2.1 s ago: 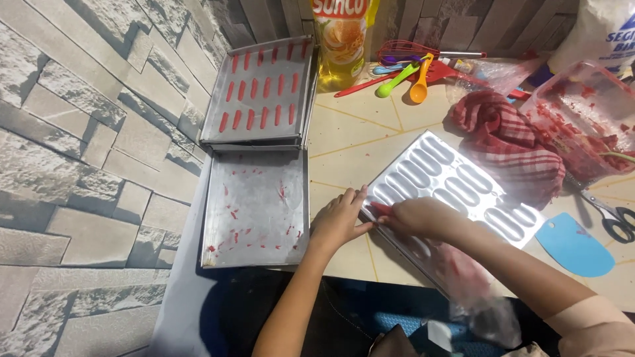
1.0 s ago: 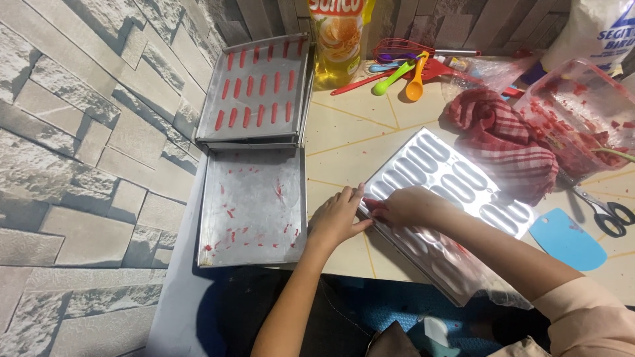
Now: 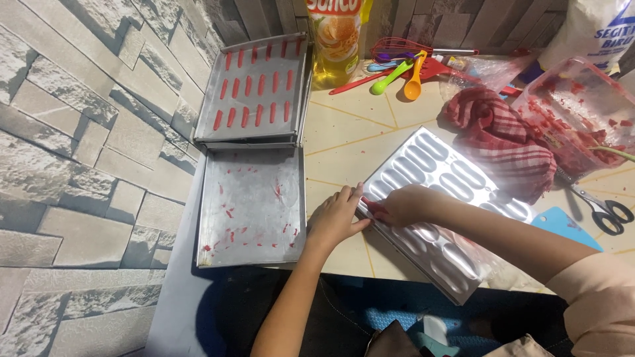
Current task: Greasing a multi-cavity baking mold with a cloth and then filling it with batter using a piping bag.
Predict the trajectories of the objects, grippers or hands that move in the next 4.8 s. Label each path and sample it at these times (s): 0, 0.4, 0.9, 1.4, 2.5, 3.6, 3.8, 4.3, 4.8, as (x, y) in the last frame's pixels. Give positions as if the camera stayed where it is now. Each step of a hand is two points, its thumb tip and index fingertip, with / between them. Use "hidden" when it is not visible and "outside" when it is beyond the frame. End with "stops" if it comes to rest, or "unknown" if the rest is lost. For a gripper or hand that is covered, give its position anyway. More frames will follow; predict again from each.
clear piping bag with red batter: (459, 242) (462, 240) (463, 240) (465, 239) (490, 257) (465, 205) (466, 203) (470, 204) (472, 203)
right hand: (375, 216)/(400, 219) (376, 218)/(403, 222) (385, 220)/(410, 224) (387, 223)/(410, 225) (413, 228)/(427, 232) (382, 199)/(401, 199) (384, 197)/(401, 200) (377, 199)/(398, 203) (380, 203)/(402, 206)

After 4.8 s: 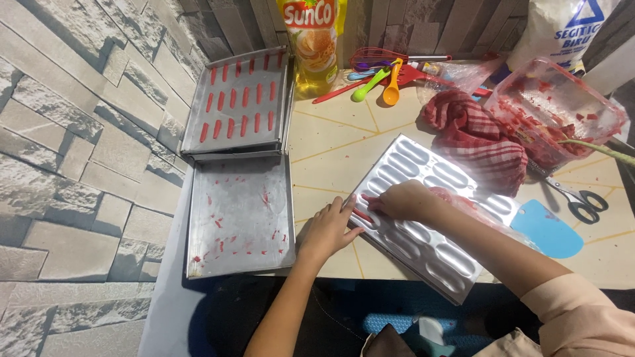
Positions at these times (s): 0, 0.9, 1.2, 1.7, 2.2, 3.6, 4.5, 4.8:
clear piping bag with red batter: (454, 202) (460, 202) (461, 202) (464, 202) (475, 246) (462, 246) (461, 204) (462, 201)
right hand: (367, 208)/(389, 210) (376, 211)/(402, 215) (378, 214)/(406, 216) (382, 213)/(409, 220) (402, 206)/(410, 215) (394, 192)/(408, 191) (386, 198)/(394, 190) (388, 198)/(396, 194)

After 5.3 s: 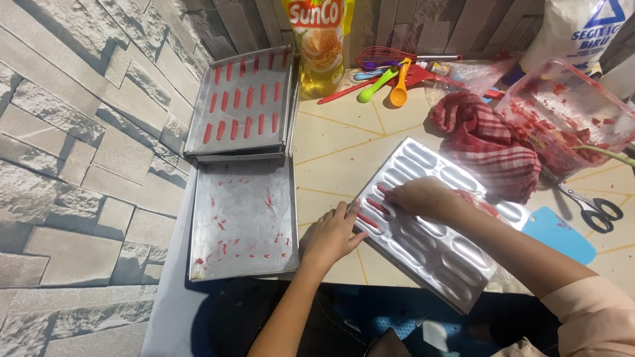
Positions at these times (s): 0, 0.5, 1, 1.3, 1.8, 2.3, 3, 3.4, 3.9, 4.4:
clear piping bag with red batter: (470, 202) (476, 203) (481, 203) (484, 219) (499, 236) (504, 240) (496, 241) (488, 238) (479, 211) (480, 207)
right hand: (386, 202)/(403, 202) (387, 204)/(409, 206) (395, 205)/(418, 209) (396, 206)/(419, 212) (425, 211)/(427, 209) (428, 201)/(428, 202) (433, 180)/(422, 192) (423, 191)/(427, 183) (401, 184)/(408, 177) (395, 183)/(405, 178)

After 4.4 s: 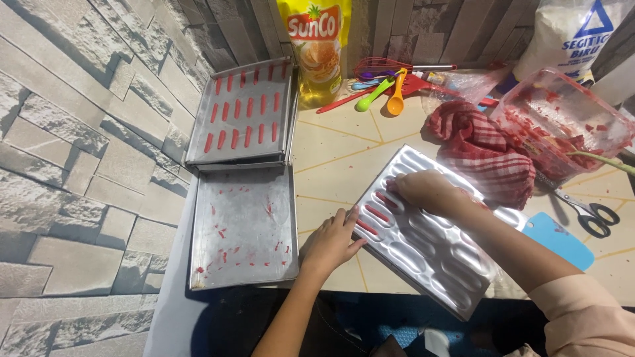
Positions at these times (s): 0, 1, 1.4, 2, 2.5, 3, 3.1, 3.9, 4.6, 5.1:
silver multi-cavity baking mold: (437, 227) (437, 227) (437, 227) (437, 227) (437, 227) (437, 227) (437, 227) (430, 225) (382, 194) (382, 194)
clear piping bag with red batter: (476, 213) (479, 213) (480, 215) (489, 230) (492, 240) (470, 270) (469, 270) (486, 295) (496, 261) (475, 253)
blue plastic dough scraper: (559, 240) (559, 240) (559, 240) (559, 240) (559, 240) (559, 240) (559, 240) (559, 240) (525, 228) (547, 273)
left hand: (363, 242)/(355, 210) (363, 243)/(355, 210) (363, 241)/(355, 209) (363, 242)/(354, 210) (363, 239)/(356, 207) (360, 234)/(355, 205) (360, 233)/(358, 205) (427, 278)/(442, 255) (501, 312)/(505, 282) (449, 279)/(448, 259)
right hand: (393, 189)/(403, 185) (405, 197)/(410, 192) (414, 199)/(409, 195) (441, 193)/(423, 194) (421, 214)/(432, 210) (462, 214)/(461, 200) (462, 220)/(466, 211) (473, 262)/(470, 236) (539, 245)/(543, 220) (563, 291)/(575, 241)

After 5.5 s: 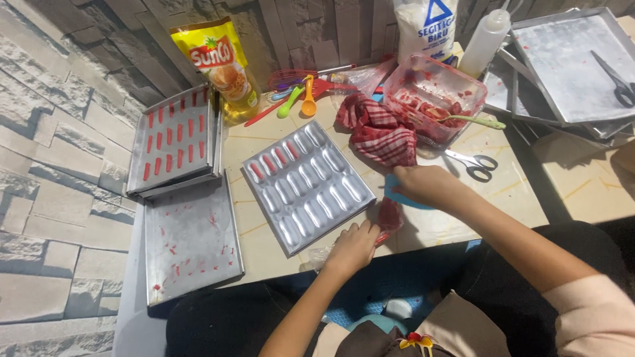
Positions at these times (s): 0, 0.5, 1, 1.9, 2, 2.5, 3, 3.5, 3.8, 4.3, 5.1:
silver multi-cavity baking mold: (308, 185) (308, 185) (308, 185) (308, 185) (308, 185) (308, 185) (308, 185) (308, 185) (302, 189) (313, 196) (314, 206)
clear piping bag with red batter: (387, 220) (387, 220) (387, 222) (391, 228) (391, 227) (394, 231) (393, 229) (396, 231) (396, 231) (388, 219) (339, 197)
blue plastic dough scraper: (402, 191) (391, 198) (381, 204) (381, 200) (381, 200) (381, 198) (378, 195) (432, 196) (458, 191) stops
left hand: (372, 246)/(372, 231) (376, 238)/(378, 236) (388, 248)/(382, 253) (382, 259)/(380, 262) (379, 258)/(378, 262) (386, 261)/(386, 259) (388, 263)/(389, 262) (375, 251)/(370, 243) (279, 231)/(283, 213) (304, 252)/(304, 227) (323, 258)/(325, 222)
right hand: (395, 192)/(402, 176) (401, 213)/(387, 201) (393, 214)/(382, 209) (393, 197)/(384, 191) (390, 199)/(380, 194) (393, 208)/(385, 203) (397, 204)/(383, 198) (445, 217)/(439, 198) (380, 196)/(396, 176) (382, 184)/(390, 180) (311, 171)/(324, 173)

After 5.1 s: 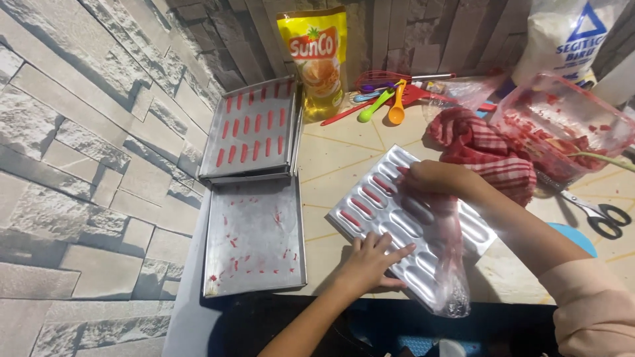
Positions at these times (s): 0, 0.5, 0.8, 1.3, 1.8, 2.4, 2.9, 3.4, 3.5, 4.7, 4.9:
clear piping bag with red batter: (446, 223) (441, 219) (443, 219) (446, 218) (454, 215) (463, 216) (468, 216) (458, 208) (456, 210) (464, 207) (465, 207)
right hand: (405, 184)/(417, 188) (389, 178)/(403, 180) (390, 176)/(399, 178) (382, 174)/(399, 179) (389, 174)/(406, 181) (395, 180)/(414, 182) (402, 181)/(419, 185) (427, 173)/(438, 169) (417, 170)/(430, 174) (401, 167)/(423, 171) (403, 167)/(425, 172)

